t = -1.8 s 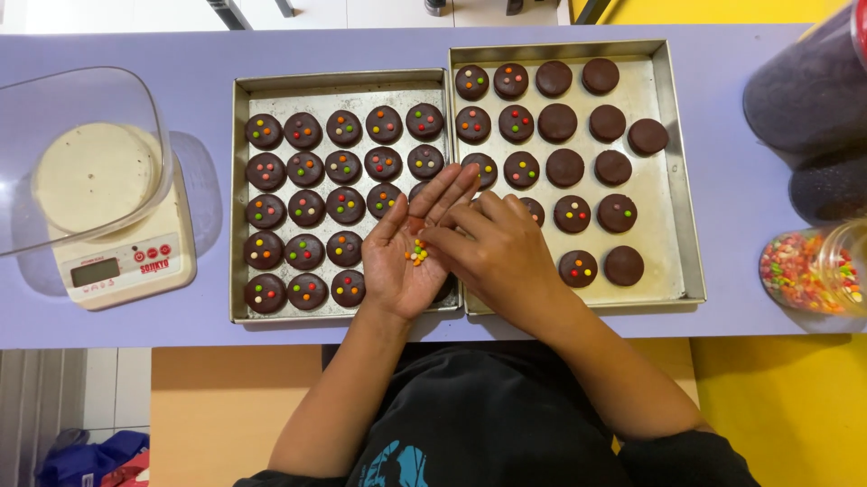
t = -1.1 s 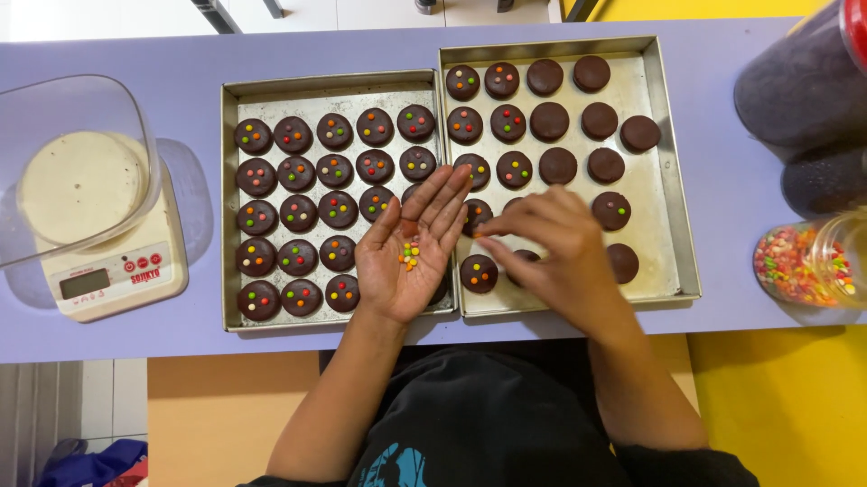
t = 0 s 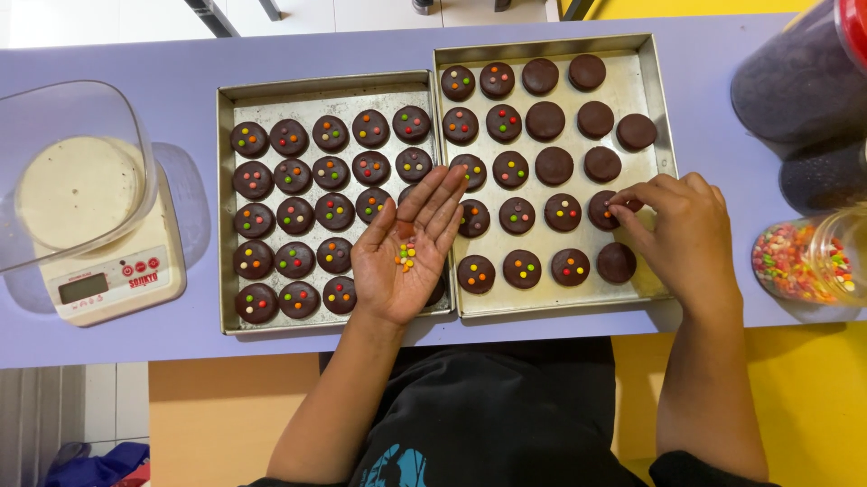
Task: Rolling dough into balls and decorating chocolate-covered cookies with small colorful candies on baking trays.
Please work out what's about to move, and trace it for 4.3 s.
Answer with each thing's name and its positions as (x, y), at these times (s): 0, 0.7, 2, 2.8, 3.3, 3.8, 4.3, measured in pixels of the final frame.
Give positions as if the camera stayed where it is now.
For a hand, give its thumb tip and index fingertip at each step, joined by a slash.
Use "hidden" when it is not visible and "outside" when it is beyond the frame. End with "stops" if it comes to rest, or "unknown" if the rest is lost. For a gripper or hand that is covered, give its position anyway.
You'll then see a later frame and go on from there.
right hand: (616, 211)/(617, 208) (391, 269)/(395, 255) (558, 155)/(556, 146) (566, 161)/(561, 157) (410, 252)/(409, 247) (415, 256)/(417, 245) (481, 205)/(479, 196)

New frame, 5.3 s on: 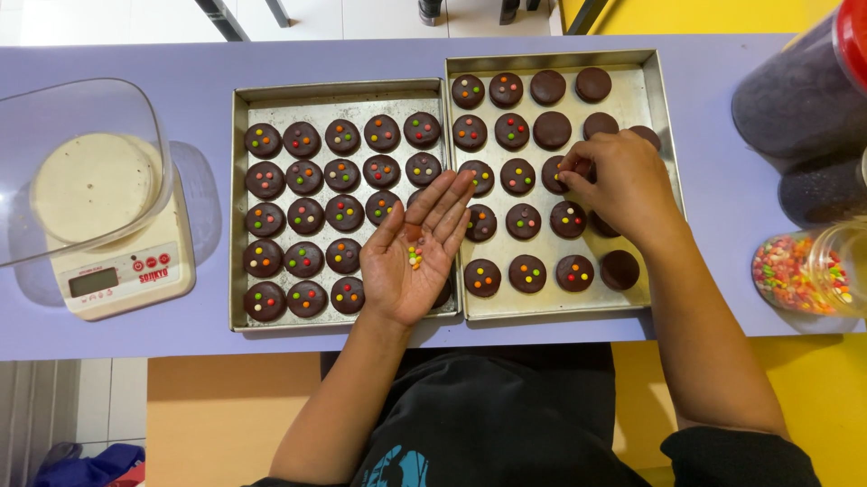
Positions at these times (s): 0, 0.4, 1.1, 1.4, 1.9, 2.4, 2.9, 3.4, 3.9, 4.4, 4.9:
right hand: (569, 181)/(571, 175) (564, 176)/(567, 168) (415, 254)/(414, 248) (413, 260)/(414, 254) (532, 174)/(535, 163) (576, 175)/(575, 166) (584, 186)/(582, 175) (446, 247)/(441, 237) (427, 242)/(423, 237) (559, 117)/(562, 116) (559, 122)/(563, 119)

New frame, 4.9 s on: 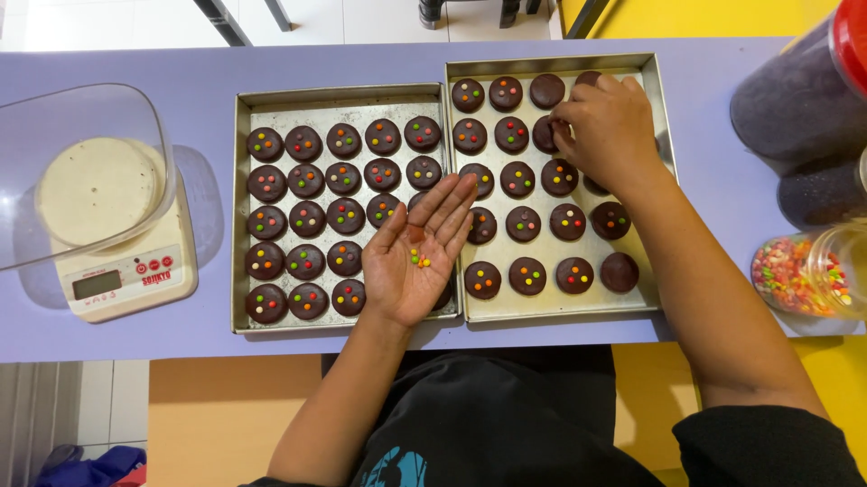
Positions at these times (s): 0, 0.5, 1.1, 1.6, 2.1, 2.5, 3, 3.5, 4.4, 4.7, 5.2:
handful of small colorful candies: (419, 257) (447, 173) (456, 192) stops
left hand: (404, 203)/(456, 178) (430, 103)/(498, 83) (434, 121)/(502, 109) (434, 118)/(500, 105) (430, 115)/(498, 100) (430, 114)/(498, 100) (430, 116)/(496, 102) (422, 122)/(498, 103) (418, 121)/(493, 102) (419, 121)/(493, 102) (427, 122)/(497, 106)
right hand: (559, 125)/(563, 121) (524, 100)/(523, 92) (451, 164)/(452, 171) (556, 108)/(559, 105) (552, 136)/(555, 135) (551, 126)/(556, 127) (540, 101)/(545, 102) (461, 191)/(463, 182) (566, 124)/(574, 123) (565, 128)/(572, 128) (511, 124)/(511, 119)

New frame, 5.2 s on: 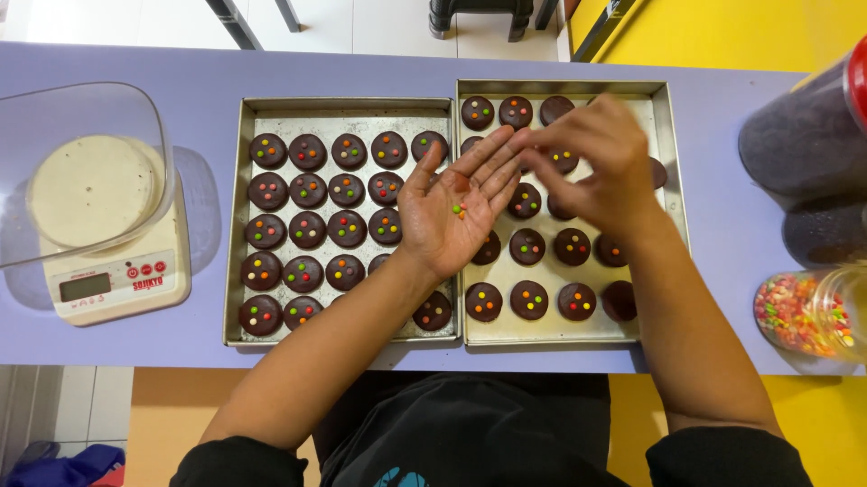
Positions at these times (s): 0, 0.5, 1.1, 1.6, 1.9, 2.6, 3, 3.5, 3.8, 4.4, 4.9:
handful of small colorful candies: hidden hidden hidden hidden hidden hidden hidden hidden hidden (820, 291) (698, 255)
left hand: (438, 142)/(509, 129) (444, 147)/(518, 136) (447, 153)/(513, 147) (446, 147)/(513, 141) (446, 147)/(514, 141) (445, 151)/(503, 123) (577, 231)/(597, 153) (478, 252)/(498, 227) (474, 256)/(493, 236) (478, 261)/(498, 242) (504, 238)/(550, 222)
right hand: (522, 149)/(523, 144) (464, 207)/(463, 205) (501, 167)/(502, 161) (563, 99)/(563, 103) (568, 102)/(561, 107) (564, 132)/(547, 112) (554, 209)/(529, 192) outside/(863, 280) (799, 304)/(803, 288) (818, 294)/(812, 281) (708, 261)/(704, 242)

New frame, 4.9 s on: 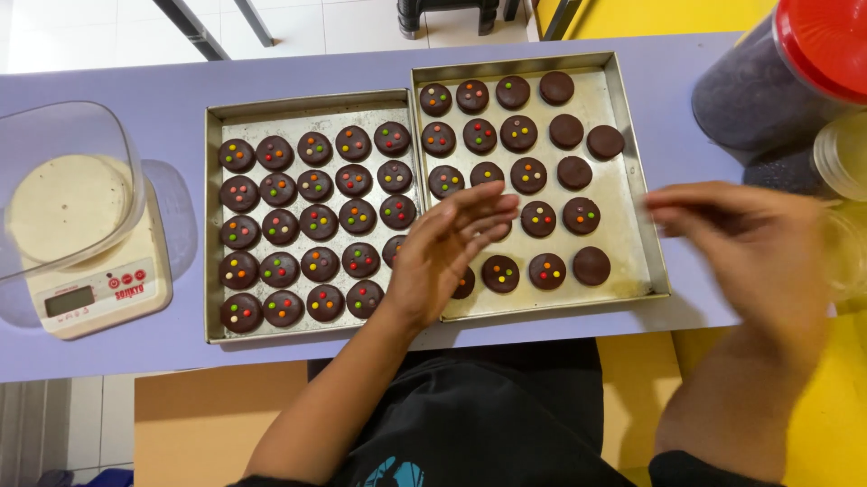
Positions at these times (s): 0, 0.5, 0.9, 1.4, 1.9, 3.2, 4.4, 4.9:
handful of small colorful candies: (653, 210) (453, 227) (450, 232) (444, 237) (442, 230) stops
left hand: (456, 206)/(502, 189) (457, 167)/(515, 160) (445, 170)/(506, 162) (439, 168)/(507, 153) (433, 170)/(488, 154) (418, 175)/(464, 153) (413, 171)/(472, 149) (413, 172)/(472, 149)
right hand: (663, 214)/(657, 196) (475, 217)/(440, 212) (466, 215)/(438, 210) (455, 233)/(451, 221) (522, 84)/(524, 85) (451, 173)/(446, 162) (534, 82)/(540, 70) (532, 72)/(533, 72)

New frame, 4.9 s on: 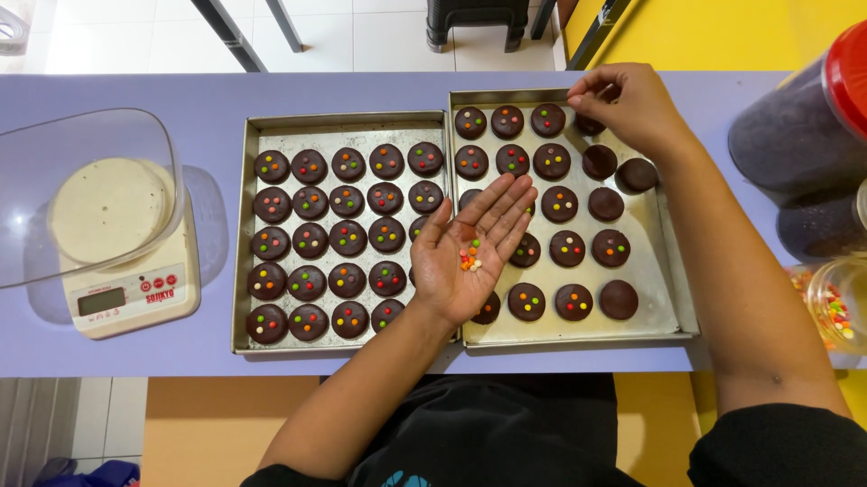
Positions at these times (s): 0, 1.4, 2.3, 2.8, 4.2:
right hand: (570, 101)/(571, 101) (486, 248)/(483, 235) (600, 102)/(600, 103) (591, 115)/(590, 111) (596, 116)/(598, 116)

